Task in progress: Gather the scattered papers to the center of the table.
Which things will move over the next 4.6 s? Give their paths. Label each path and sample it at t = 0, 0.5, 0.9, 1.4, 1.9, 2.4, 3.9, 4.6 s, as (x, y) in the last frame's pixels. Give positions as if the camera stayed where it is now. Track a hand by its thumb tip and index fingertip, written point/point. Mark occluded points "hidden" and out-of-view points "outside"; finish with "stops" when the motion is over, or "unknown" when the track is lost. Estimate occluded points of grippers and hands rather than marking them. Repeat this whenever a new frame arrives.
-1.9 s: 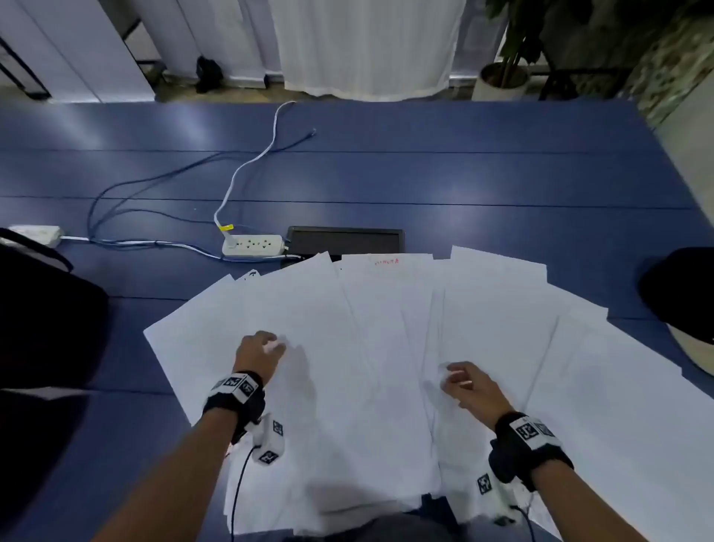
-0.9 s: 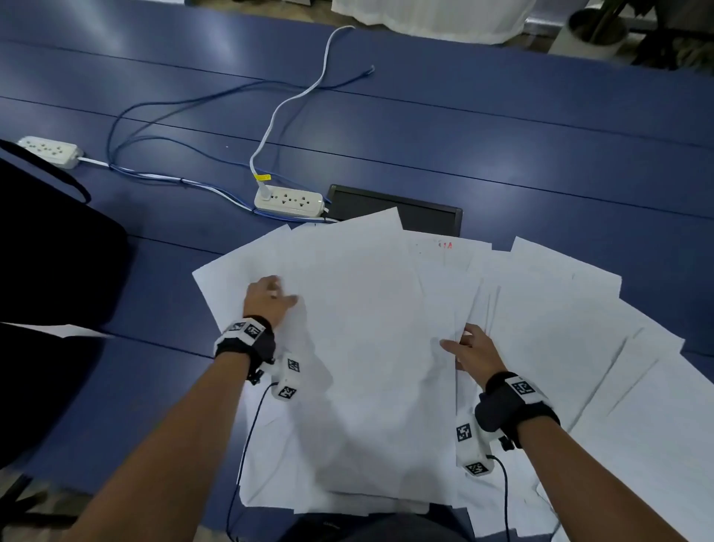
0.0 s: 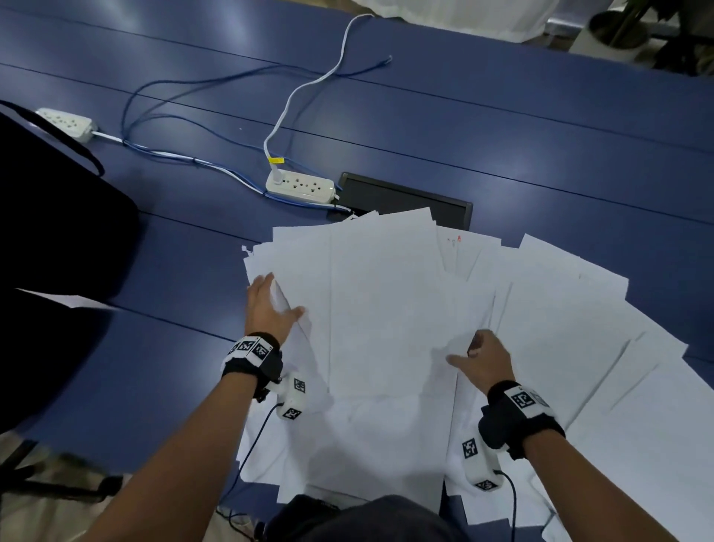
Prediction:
stack of white papers: (368, 352) (379, 353) (383, 359) (374, 356) (376, 361) (386, 370) (469, 384) (428, 365)
left hand: (299, 306)/(267, 276) (310, 294)/(306, 291) (325, 312)/(320, 311) (326, 307)/(313, 299) (350, 320)/(322, 315) (354, 354)/(339, 347) (394, 337)/(384, 315) (342, 335)/(334, 313)
right hand: (447, 360)/(467, 343) (466, 357)/(464, 333) (457, 367)/(463, 333) (445, 343)/(476, 314) (435, 369)/(450, 331) (464, 388)/(458, 369) (645, 478)/(690, 500) (619, 419)/(632, 402)

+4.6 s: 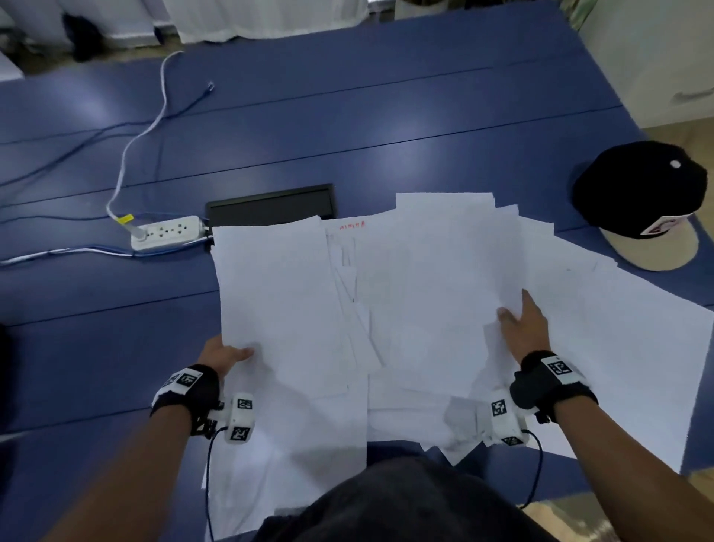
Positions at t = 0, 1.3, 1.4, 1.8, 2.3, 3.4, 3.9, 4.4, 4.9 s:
stack of white papers: (340, 341) (318, 351) (318, 351) (361, 343) (385, 333) (364, 336) (356, 336) (355, 332) (332, 335)
left hand: (254, 351)/(243, 336) (275, 347)/(272, 340) (274, 342)/(268, 337) (276, 339)/(263, 331) (299, 329)/(290, 320) (270, 339)/(258, 331) stops
right hand: (505, 309)/(512, 290) (375, 351)/(382, 348) (368, 359)/(380, 351) (579, 351)/(619, 349) (529, 353)/(535, 333) (539, 327)/(568, 333) (462, 326)/(471, 312) (440, 324)/(460, 314) (461, 236)/(476, 212)

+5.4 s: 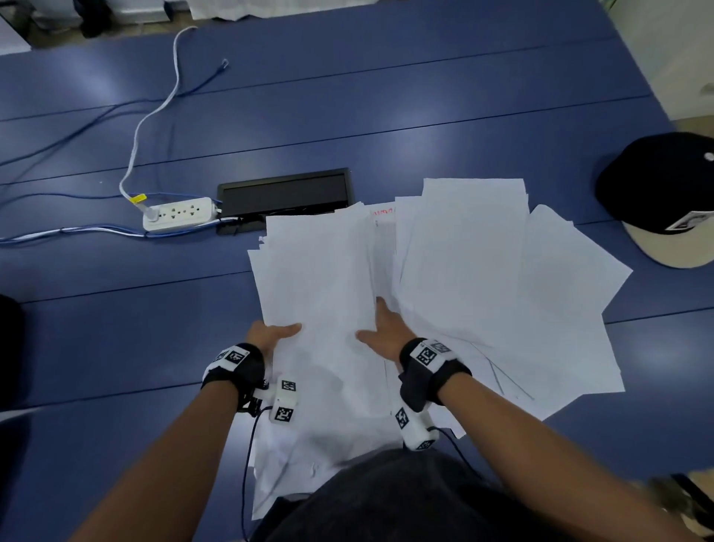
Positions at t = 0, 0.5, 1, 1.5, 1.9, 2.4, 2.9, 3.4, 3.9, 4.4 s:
stack of white papers: (329, 335) (363, 330) (349, 327) (350, 329) (343, 334) (372, 326) (378, 325) stops
right hand: (359, 329)/(376, 299) (494, 287)/(524, 278) (485, 245)/(498, 224) (442, 254)/(474, 233) (375, 353)/(381, 345) (530, 305)/(597, 322) (530, 311)/(530, 313) (499, 287)/(516, 291) (543, 306)/(558, 300) (565, 242)/(574, 190)

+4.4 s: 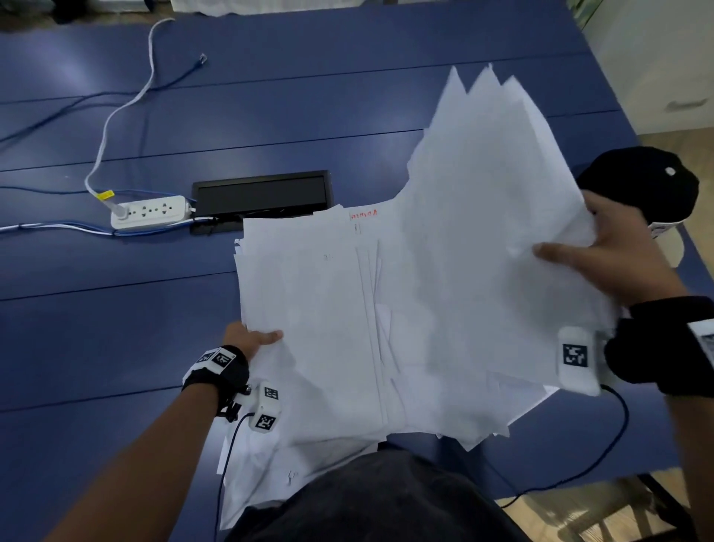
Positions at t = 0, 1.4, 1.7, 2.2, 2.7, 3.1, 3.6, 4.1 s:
stack of white papers: (351, 330) (340, 332) (340, 337) (312, 336) (352, 340) (351, 340) (342, 336) (332, 340)
left hand: (283, 336)/(267, 328) (280, 322)/(267, 320) (281, 319)/(268, 314) (283, 328)/(268, 332) (286, 334)/(268, 343) (287, 334)/(270, 341) stops
right hand: (534, 251)/(542, 200) (403, 338)/(412, 304) (399, 348)/(396, 311) (339, 326)/(350, 296) (491, 308)/(523, 287) (460, 317)/(469, 303) (531, 267)/(546, 251) (535, 176)/(550, 169)

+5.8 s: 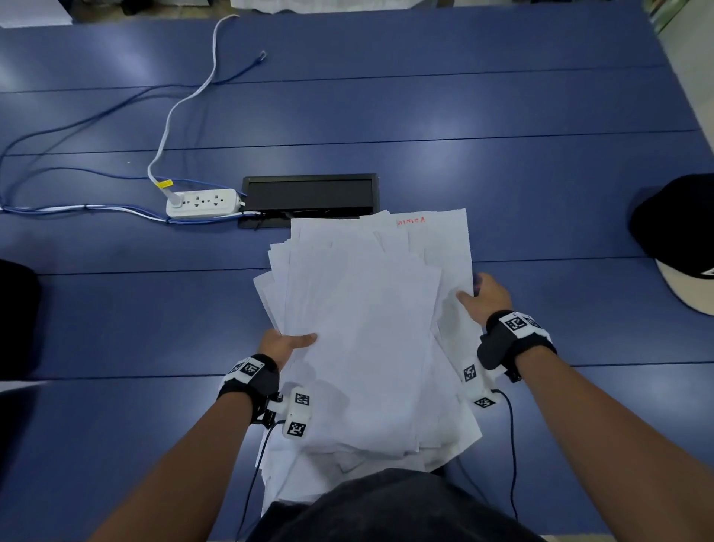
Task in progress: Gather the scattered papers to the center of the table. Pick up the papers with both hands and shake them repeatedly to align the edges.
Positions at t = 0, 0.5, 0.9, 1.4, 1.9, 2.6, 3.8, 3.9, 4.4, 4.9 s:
stack of white papers: (366, 344) (365, 342) (370, 345) (366, 346) (370, 326) (388, 146) (373, 160) (365, 206) (367, 241) (375, 233)
left hand: (321, 335)/(306, 332) (318, 333)/(312, 332) (330, 335)/(321, 324) (334, 338)/(325, 329) (325, 322)/(310, 306) (314, 215)/(282, 188) (293, 207)/(263, 175) (304, 237)/(276, 206) (291, 249)/(263, 203) (316, 250)/(303, 218)
right hand: (456, 293)/(473, 281) (452, 304)/(465, 292) (443, 314)/(445, 308) (439, 326)/(434, 318) (438, 292)/(444, 291) (446, 220)/(463, 203) (430, 220)/(454, 192) (414, 248)/(435, 216) (421, 263)/(434, 224) (421, 252)/(442, 214)

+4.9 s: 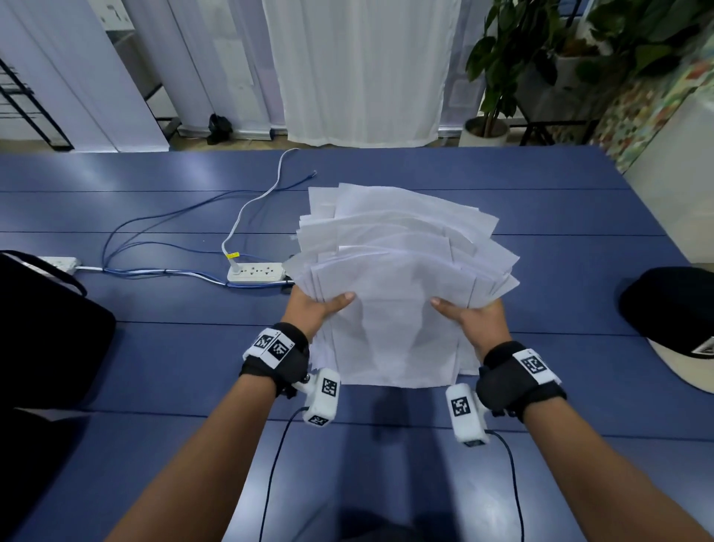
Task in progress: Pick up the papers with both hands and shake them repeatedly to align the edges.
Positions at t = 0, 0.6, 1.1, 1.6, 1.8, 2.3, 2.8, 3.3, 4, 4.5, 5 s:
stack of white papers: (396, 287) (398, 294) (407, 289) (404, 290) (403, 288) (403, 291) (405, 289) (410, 290) (412, 291) (415, 291) (412, 310)
left hand: (352, 298)/(344, 275) (344, 309)/(338, 282) (353, 250)/(344, 248) (346, 258)/(339, 251) (348, 246)/(334, 242) (354, 240)/(337, 239) (354, 246)/(334, 243) (361, 230)/(326, 239) (355, 218)/(330, 231) (372, 212)/(327, 231) (304, 232)/(334, 241)
right hand: (431, 303)/(446, 277) (431, 315)/(445, 284) (455, 251)/(461, 246) (459, 244)/(467, 246) (454, 235)/(469, 241) (462, 235)/(469, 244) (448, 243)/(465, 242) (470, 257)/(471, 251) (471, 237)/(465, 257) (455, 237)/(466, 247) (449, 293)/(459, 270)

